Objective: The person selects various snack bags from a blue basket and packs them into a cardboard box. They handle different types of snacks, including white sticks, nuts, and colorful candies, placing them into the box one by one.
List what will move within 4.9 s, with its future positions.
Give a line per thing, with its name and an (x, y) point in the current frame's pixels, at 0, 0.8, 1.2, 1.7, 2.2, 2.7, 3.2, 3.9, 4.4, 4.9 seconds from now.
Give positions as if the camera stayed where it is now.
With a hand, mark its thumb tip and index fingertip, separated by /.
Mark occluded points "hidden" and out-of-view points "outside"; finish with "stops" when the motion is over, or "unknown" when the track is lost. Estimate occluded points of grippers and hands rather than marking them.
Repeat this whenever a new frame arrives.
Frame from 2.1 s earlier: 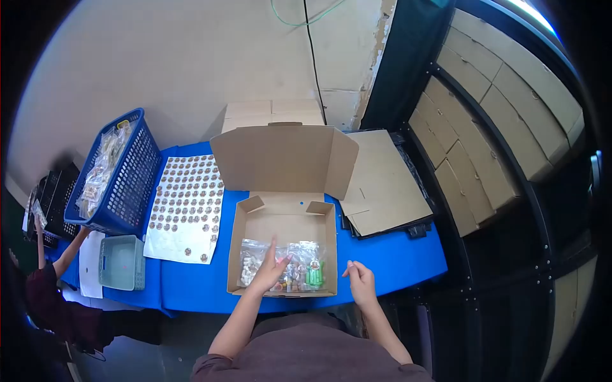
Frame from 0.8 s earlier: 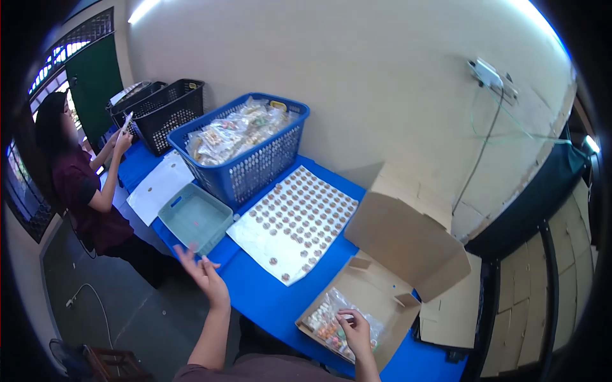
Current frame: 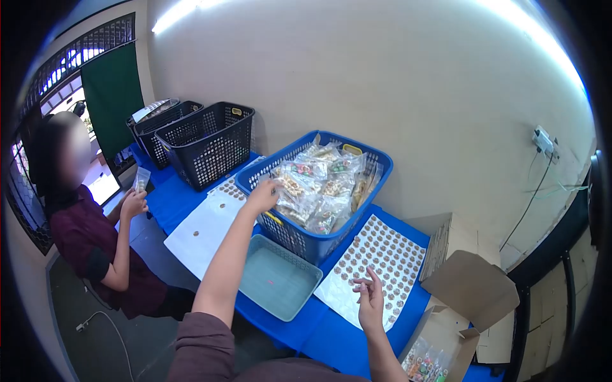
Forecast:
left hand: (278, 192)/(282, 186) (272, 195)/(271, 192) (273, 200)/(266, 201) (274, 200)/(265, 201) (273, 197)/(267, 199) (272, 194)/(269, 198) (273, 192)/(270, 196) (274, 191)/(271, 195) (273, 191)/(270, 196) (271, 195)/(273, 200)
right hand: (363, 285)/(368, 269) (300, 216)/(295, 208) (304, 220)/(305, 216) (344, 184)/(345, 178) (309, 193)/(308, 190) (294, 205)/(302, 189) (317, 196)/(321, 200) (326, 183)/(333, 178) (300, 227)/(303, 219) (307, 190)/(319, 191)

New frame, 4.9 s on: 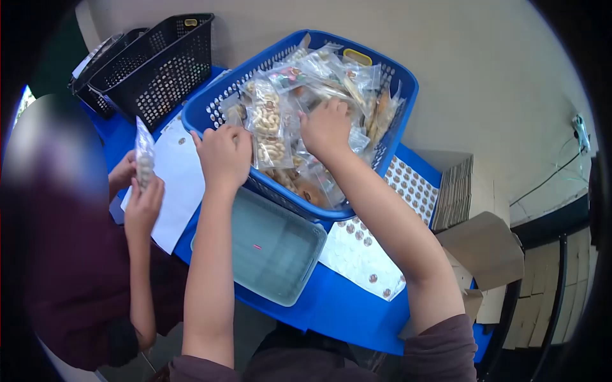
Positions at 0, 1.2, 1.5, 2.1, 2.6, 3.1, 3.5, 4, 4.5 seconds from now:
clear bag of curved cream-colored snacks: hidden hidden hidden (271, 98) (376, 86) (448, 144) (393, 123) (223, 93) (376, 281)
bunch of yellow snack bags: hidden hidden hidden (279, 76) (412, 191) (449, 212) (458, 183) (364, 96) hidden
left hand: (242, 134)/(245, 141) (244, 138)/(251, 137) (245, 133)/(254, 134) (247, 138)/(252, 139) (360, 136)/(320, 70) (367, 205)/(334, 146) (415, 250)/(394, 149) (238, 95)/(231, 92) (372, 288)/(373, 260)
right hand: (301, 115)/(320, 117) (289, 182)/(288, 162) (268, 147)/(287, 129) (284, 110)/(288, 89) (440, 161)/(404, 106) (463, 223)/(450, 177) (461, 207)/(445, 191) (393, 107)/(372, 103) (379, 308)/(389, 277)

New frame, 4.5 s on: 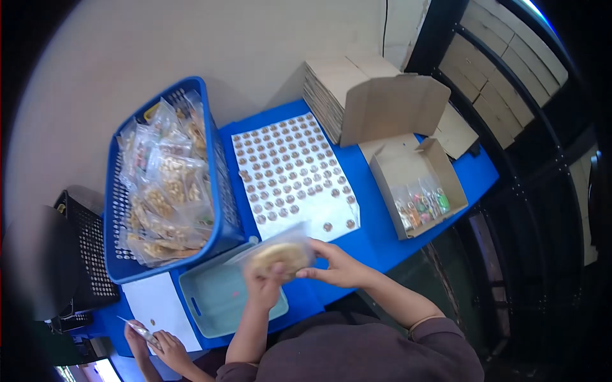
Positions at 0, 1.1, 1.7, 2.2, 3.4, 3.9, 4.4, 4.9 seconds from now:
clear bag of curved cream-colored snacks: (279, 258) (469, 235) (445, 235) (359, 260) (329, 281) (328, 278) (325, 297) (369, 290)
left hand: (279, 266)/(267, 244) (474, 239)/(466, 230) (447, 233)/(437, 225) (349, 259)/(346, 249) (325, 285)/(311, 273) (285, 308)/(276, 293) (328, 296)/(328, 290) (349, 294)/(344, 287)
right hand: (299, 274)/(289, 243) (474, 235)/(467, 232) (451, 232)/(441, 227) (363, 258)/(355, 248) (336, 271)/(328, 265) (336, 269)/(325, 253) (331, 282)/(330, 267) (371, 275)/(364, 277)

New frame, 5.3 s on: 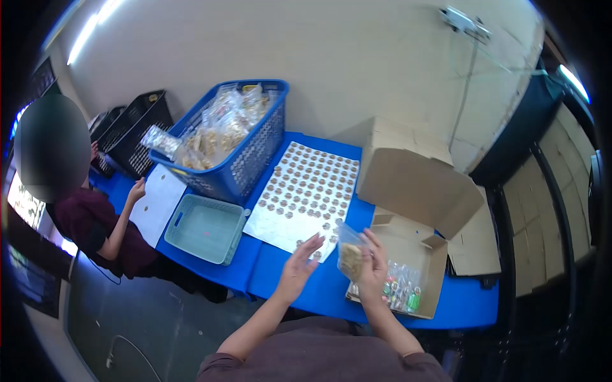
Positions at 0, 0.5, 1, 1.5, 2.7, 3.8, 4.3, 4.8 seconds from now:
clear bag of curved cream-colored snacks: (352, 256) (431, 280) (449, 283) (430, 259) (374, 277) (332, 250) hidden hidden
left hand: (320, 260)/(317, 237) (419, 287)/(419, 273) (429, 279)/(427, 264) (417, 267)/(413, 262) (355, 261)/(355, 254) (188, 151)/(188, 153) (185, 146)/(186, 151) (184, 142)/(185, 146)
right hand: (364, 249)/(359, 239) (414, 272)/(429, 250) (454, 267)/(440, 261) (426, 267)/(420, 257) (378, 283)/(379, 287) (279, 188)/(281, 165) (232, 107)/(231, 92) (234, 132)/(250, 124)

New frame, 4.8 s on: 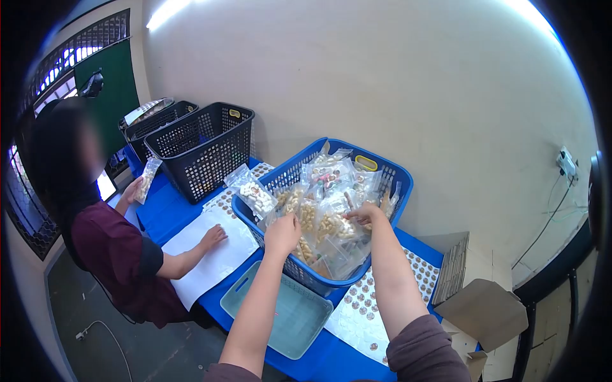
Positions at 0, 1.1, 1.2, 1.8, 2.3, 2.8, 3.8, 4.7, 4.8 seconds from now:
clear bag of white stick snacks: hidden hidden hidden hidden hidden hidden (457, 301) outside outside
bunch of clear bags of pale nuts: (337, 223) (399, 180) (405, 177) (378, 177) (345, 220) hidden hidden hidden hidden
left hand: (297, 219)/(294, 221) (292, 217)/(290, 221) (293, 216)/(290, 219) (292, 215)/(293, 218) (293, 217)/(291, 219) (296, 221)/(292, 221) (296, 219)/(283, 203) outside outside
right hand: (344, 214)/(359, 207) (403, 180)/(406, 188) (405, 181)/(410, 188) (387, 175)/(383, 174) (351, 204)/(352, 214) (344, 196)/(342, 198) (468, 317)/(471, 315) outside outside

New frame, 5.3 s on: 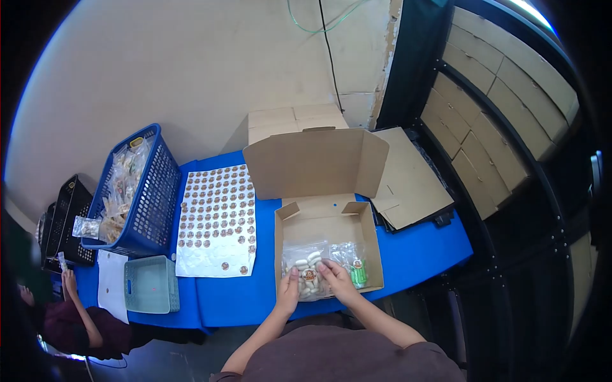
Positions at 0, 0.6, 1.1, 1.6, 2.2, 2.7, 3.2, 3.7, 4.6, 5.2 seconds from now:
clear bag of white stick snacks: (308, 271) (311, 257) (303, 266) (288, 304) (211, 326) (194, 364) (183, 358) (249, 346) (346, 232) (323, 270)
left hand: (297, 271)/(305, 270) (313, 264)/(311, 257) (313, 275)/(306, 268) (279, 298)/(275, 287) (219, 345)/(211, 322) (190, 362)/(192, 353) (194, 372)/(179, 345) (228, 341)/(244, 326) (265, 279)/(269, 271) (296, 291)/(299, 285)
right hand: (318, 269)/(315, 263) (316, 259)/(314, 249) (313, 266)/(309, 262) (291, 296)/(290, 293) (216, 340)/(212, 327) (194, 357)/(193, 354) (186, 368)/(179, 355) (249, 328)/(242, 326) (355, 227)/(355, 222) (327, 260)/(328, 260)

